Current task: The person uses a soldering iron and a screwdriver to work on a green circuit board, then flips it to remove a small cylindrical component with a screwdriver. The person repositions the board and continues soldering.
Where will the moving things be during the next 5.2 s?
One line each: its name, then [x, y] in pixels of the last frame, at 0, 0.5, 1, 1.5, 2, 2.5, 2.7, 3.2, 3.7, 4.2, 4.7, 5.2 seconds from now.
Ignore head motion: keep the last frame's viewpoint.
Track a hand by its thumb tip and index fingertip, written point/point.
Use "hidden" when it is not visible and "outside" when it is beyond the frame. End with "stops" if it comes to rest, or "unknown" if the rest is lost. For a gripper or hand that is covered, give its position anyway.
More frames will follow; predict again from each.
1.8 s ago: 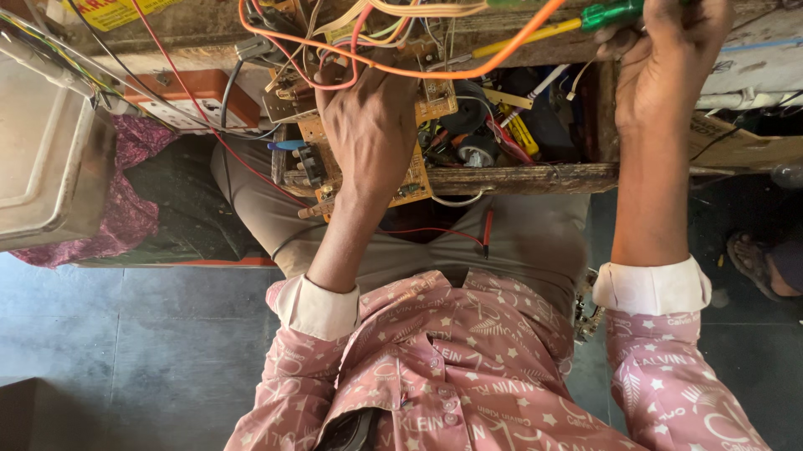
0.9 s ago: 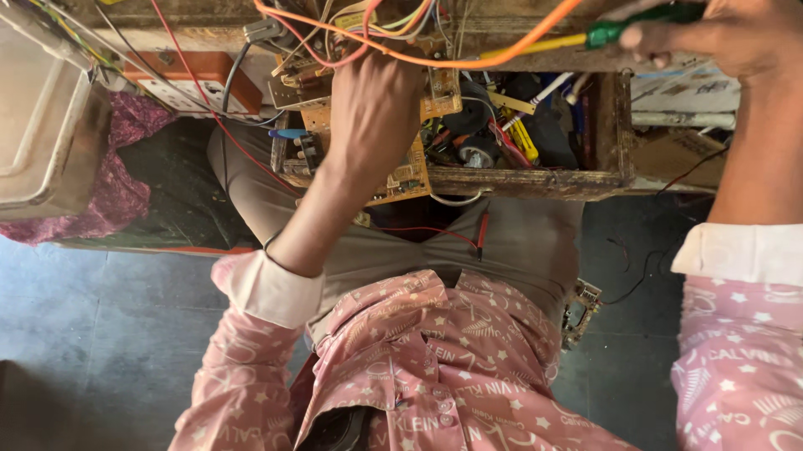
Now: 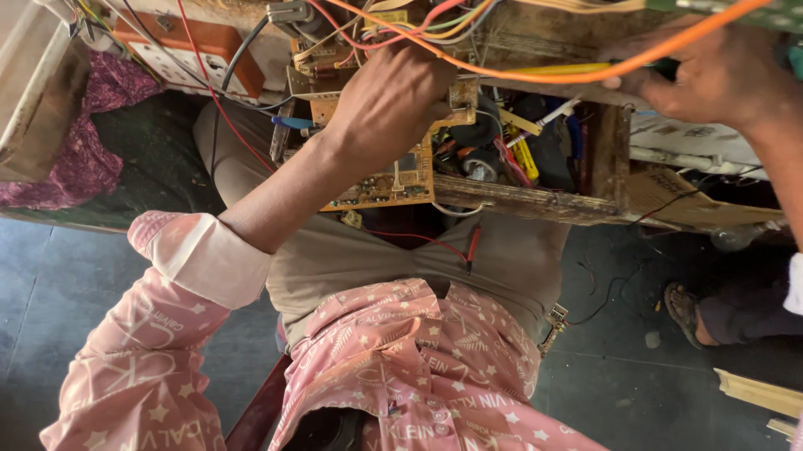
screwdriver with green handle and yellow shaft: [600, 68] [599, 56] [587, 62] [578, 66] [565, 68] [577, 63] [572, 62] [584, 64] [591, 145] [545, 154] [536, 152] [534, 152]
left hand: [445, 113]/[444, 76] [447, 115]/[440, 67] [447, 116]/[442, 66] [448, 116]/[444, 68] [447, 114]/[446, 61] [448, 112]/[446, 61] [447, 113]/[444, 68] [455, 91]/[452, 60] [452, 76]/[459, 37] [458, 85]/[471, 26] [455, 80]/[460, 30] [465, 89]/[454, 49]
right hand: [629, 85]/[622, 54] [621, 69]/[602, 40] [590, 72]/[584, 53] [579, 67]/[570, 59] [564, 72]/[549, 64] [556, 68]/[536, 61] [546, 65]/[529, 65] [547, 71]/[540, 68] [570, 158]/[545, 139] [523, 156]/[511, 138] [517, 140]/[518, 120] [509, 135]/[512, 120]

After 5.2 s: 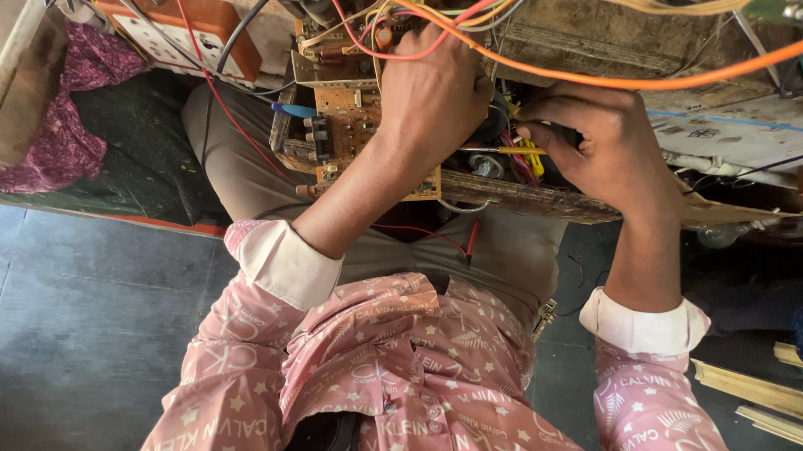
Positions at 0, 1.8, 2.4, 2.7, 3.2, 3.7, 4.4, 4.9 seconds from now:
screwdriver with green handle and yellow shaft: [547, 150] [545, 148] [545, 148] [545, 148] [545, 148] [545, 148] [684, 149] [590, 129]
right hand: [522, 132]/[527, 116] [478, 82]/[481, 60] [482, 81]/[478, 53] [476, 67]/[474, 43] [534, 56]/[524, 54] [576, 141]/[588, 118] [711, 186]/[764, 179] [624, 165]/[709, 161]

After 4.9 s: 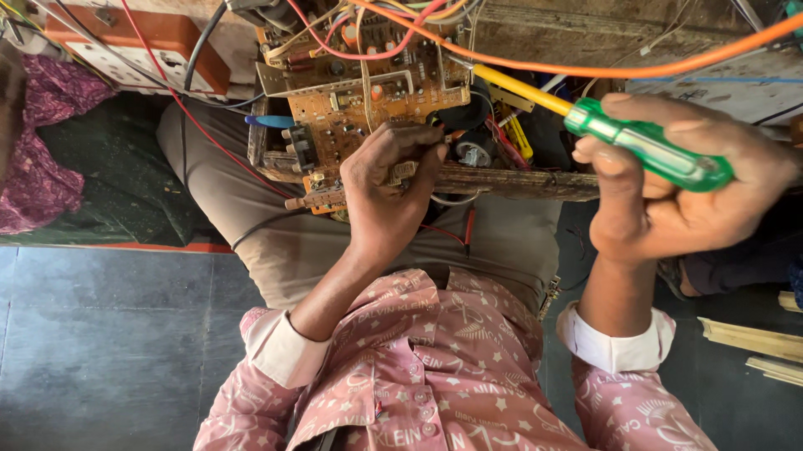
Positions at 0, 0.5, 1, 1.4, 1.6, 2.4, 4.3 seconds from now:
screwdriver with green handle and yellow shaft: [575, 113] [601, 122] [630, 174] [590, 147] [551, 150] stops
small transistor with metal tab: [443, 140] [456, 142] [470, 144] [481, 146] [501, 166] [520, 193] hidden
left hand: [438, 149]/[437, 134] [445, 131]/[438, 114] [442, 123]/[440, 108] [450, 150]/[471, 132] [476, 174]/[492, 153] [503, 205]/[506, 187] [495, 179]/[505, 184]
right hand: [614, 146]/[701, 134] [655, 163]/[748, 136] [709, 217]/[788, 175] [637, 158]/[660, 149] [573, 175]/[584, 161] [530, 181]/[534, 173] outside

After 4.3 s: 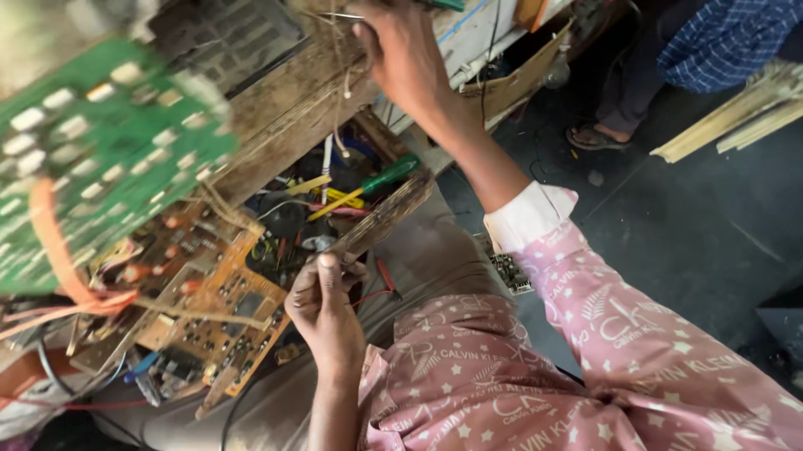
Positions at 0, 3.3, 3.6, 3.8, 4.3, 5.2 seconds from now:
left hand: [327, 260]/[344, 252] [344, 195]/[360, 190] [345, 194]/[360, 190] [345, 195]/[360, 190] [367, 204]/[367, 191] [386, 242]/[379, 230]

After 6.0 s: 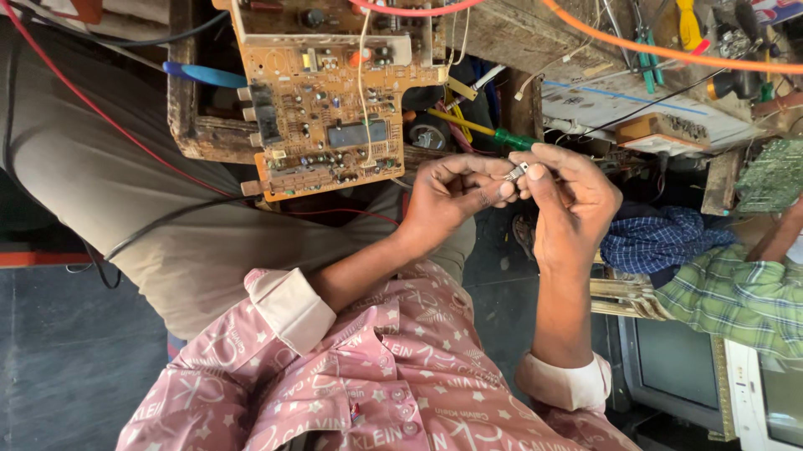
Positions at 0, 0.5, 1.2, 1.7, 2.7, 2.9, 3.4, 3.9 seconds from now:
small transistor with metal tab: [517, 172] [516, 171] [514, 172] [514, 176] [509, 184] [512, 188] [512, 182] [514, 193]
left hand: [498, 188]/[504, 168] [502, 190]/[506, 167] [504, 192]/[507, 168] [499, 195]/[504, 172] [503, 194]/[504, 183] [506, 197]/[504, 187] [504, 189]/[497, 190] [512, 186]/[512, 175]
right hand: [534, 168]/[539, 148] [533, 165]/[533, 147] [532, 165]/[532, 149] [528, 169]/[527, 153] [519, 187]/[514, 175] [520, 187]/[514, 174] [519, 183]/[518, 175] [517, 193]/[523, 182]

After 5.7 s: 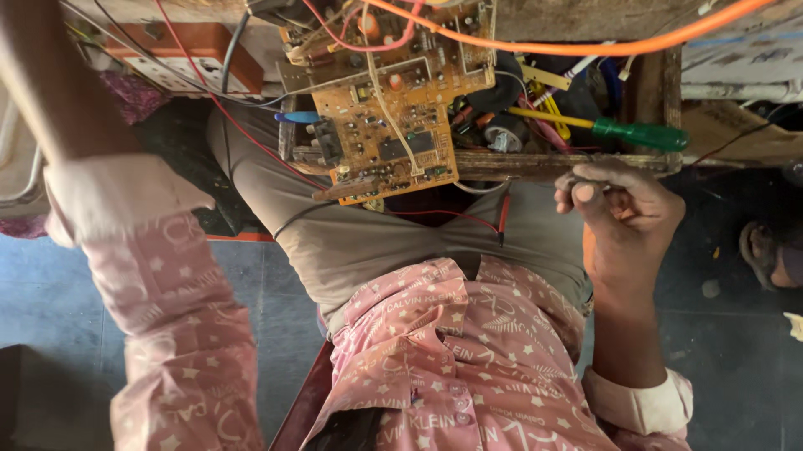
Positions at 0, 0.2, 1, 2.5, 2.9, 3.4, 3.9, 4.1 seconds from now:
small transistor with metal tab: [595, 184] [569, 180] [521, 167] [532, 168] [528, 172] [531, 170] [544, 163] [551, 153]
small round yellow flux tin: hidden hidden [492, 188] [500, 196] [501, 196] [500, 196] [508, 194] [527, 184]
right hand: [579, 191]/[580, 177] [570, 187]/[568, 173] [533, 174]/[538, 164] [537, 169]/[543, 160] [533, 172]/[536, 164] [537, 169]/[544, 162] [550, 165]/[556, 160] [561, 153]/[568, 152]

